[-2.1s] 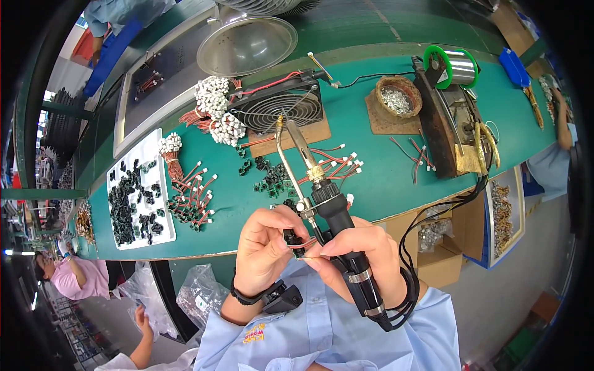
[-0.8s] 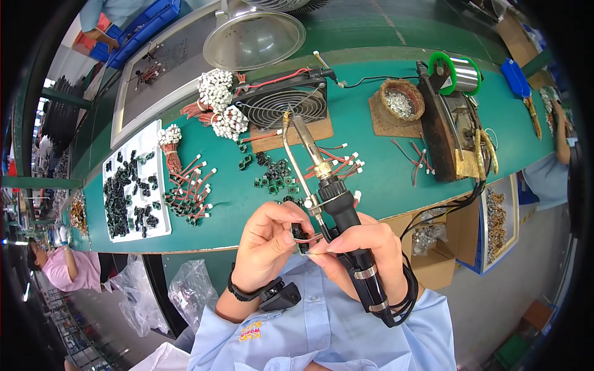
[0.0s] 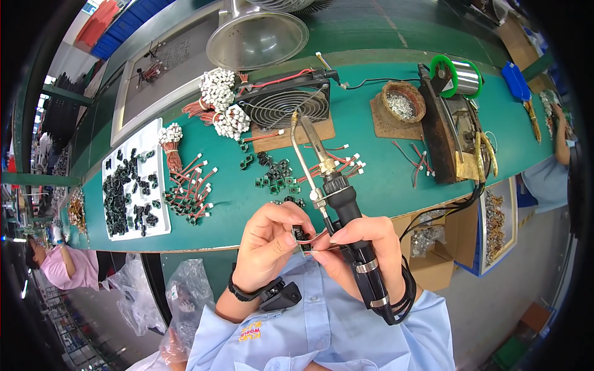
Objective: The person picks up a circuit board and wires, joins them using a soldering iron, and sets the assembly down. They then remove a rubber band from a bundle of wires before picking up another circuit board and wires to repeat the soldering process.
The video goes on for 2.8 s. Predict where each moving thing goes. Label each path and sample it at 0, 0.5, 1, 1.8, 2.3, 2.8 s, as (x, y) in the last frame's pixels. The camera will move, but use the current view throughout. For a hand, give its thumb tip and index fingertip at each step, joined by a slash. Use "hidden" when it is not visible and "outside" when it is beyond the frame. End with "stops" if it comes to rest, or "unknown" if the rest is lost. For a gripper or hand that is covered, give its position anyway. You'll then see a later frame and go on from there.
black soldering iron: (345, 207) (344, 211) (343, 213) (344, 209) (376, 200) (359, 267)
small green circuit board: (302, 238) (302, 240) (302, 242) (301, 241) (293, 232) (284, 206)
red and black wire with white plug: (318, 237) (318, 238) (318, 240) (316, 242) (313, 208) (288, 189)
red and black wire with white plug: (327, 249) (326, 255) (326, 256) (327, 252) (332, 232) (320, 193)
right hand: (315, 256)/(342, 232) (316, 260)/(341, 239) (315, 261)/(339, 241) (317, 257)/(340, 235) (332, 243)/(359, 217) (351, 291)/(361, 267)

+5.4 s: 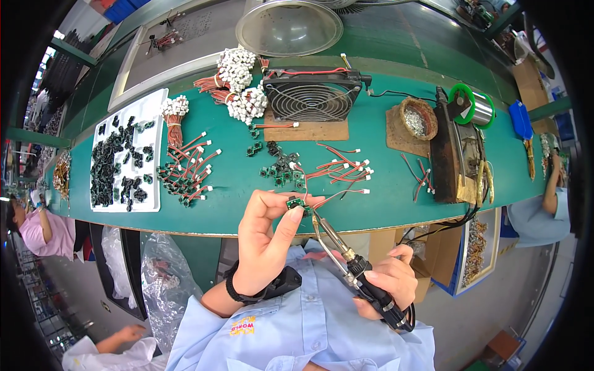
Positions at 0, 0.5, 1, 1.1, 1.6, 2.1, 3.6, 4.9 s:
black soldering iron: hidden (370, 275) (422, 233) (389, 268) (368, 277) (367, 275) (379, 218) (375, 193)
small green circuit board: hidden (295, 202) (290, 210) (294, 212) (301, 217) (302, 217) (187, 186) hidden
red and black wire with white plug: hidden (303, 182) (301, 196) (305, 196) (309, 198) (310, 199) (202, 164) hidden
red and black wire with white plug: hidden (337, 192) (330, 214) (330, 215) (337, 218) (337, 218) (217, 166) hidden

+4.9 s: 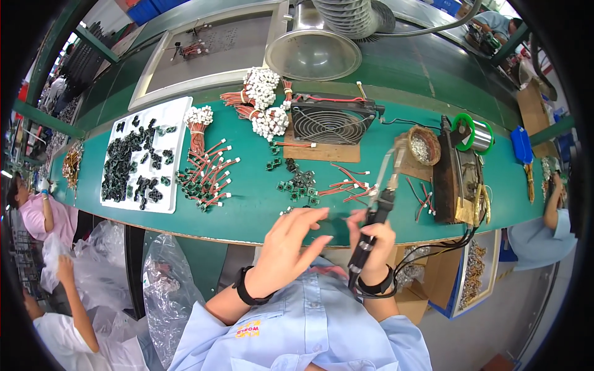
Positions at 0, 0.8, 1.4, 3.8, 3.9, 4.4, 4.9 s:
black soldering iron: (381, 211) (373, 233) (383, 227) (361, 225) stops
small green circuit board: hidden hidden (281, 200) (320, 258) stops
left hand: (322, 235)/(324, 222) (309, 243)/(304, 235) (277, 211)/(280, 200) (312, 254)/(322, 244) stops
right hand: (355, 221)/(374, 223) (342, 258)/(357, 252) (352, 253)/(379, 237) (329, 262)/(357, 248) stops

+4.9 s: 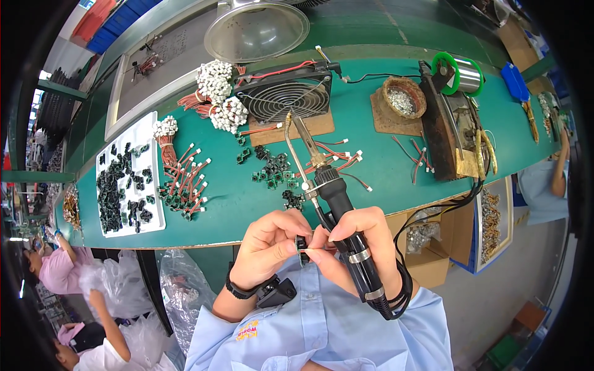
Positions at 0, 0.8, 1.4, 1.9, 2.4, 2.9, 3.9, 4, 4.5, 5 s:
black soldering iron: (339, 204) (339, 205) (340, 205) (338, 208) (364, 198) (363, 258) (358, 263) (357, 263) (359, 267) (360, 270)
small green circuit board: (303, 249) (304, 250) (305, 250) (307, 255) (311, 253) (292, 217) (293, 218) (292, 218) (292, 220) (290, 223)
red and black wire with white plug: (325, 248) (326, 249) (326, 250) (328, 250) (328, 243) (309, 194) stops

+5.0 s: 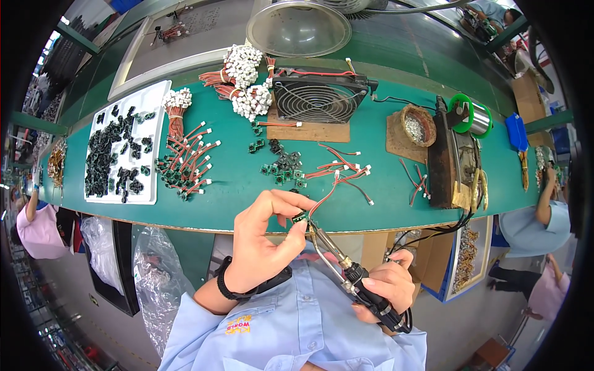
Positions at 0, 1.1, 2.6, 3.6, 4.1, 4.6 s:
black soldering iron: (357, 276) (384, 195) (376, 213) (355, 210) stops
small green circuit board: (301, 221) (269, 216) (319, 231) (309, 230) stops
red and black wire with white plug: (328, 195) (293, 195) (326, 222) (326, 225) stops
red and black wire with white plug: (358, 187) (358, 187) (345, 234) (329, 249) stops
left hand: (302, 223)/(292, 216) (270, 221)/(261, 211) (316, 238)/(320, 227) (297, 225)/(316, 214) stops
right hand: (349, 301)/(362, 282) (372, 197)/(381, 190) (339, 237)/(365, 225) (315, 247)/(343, 233) stops

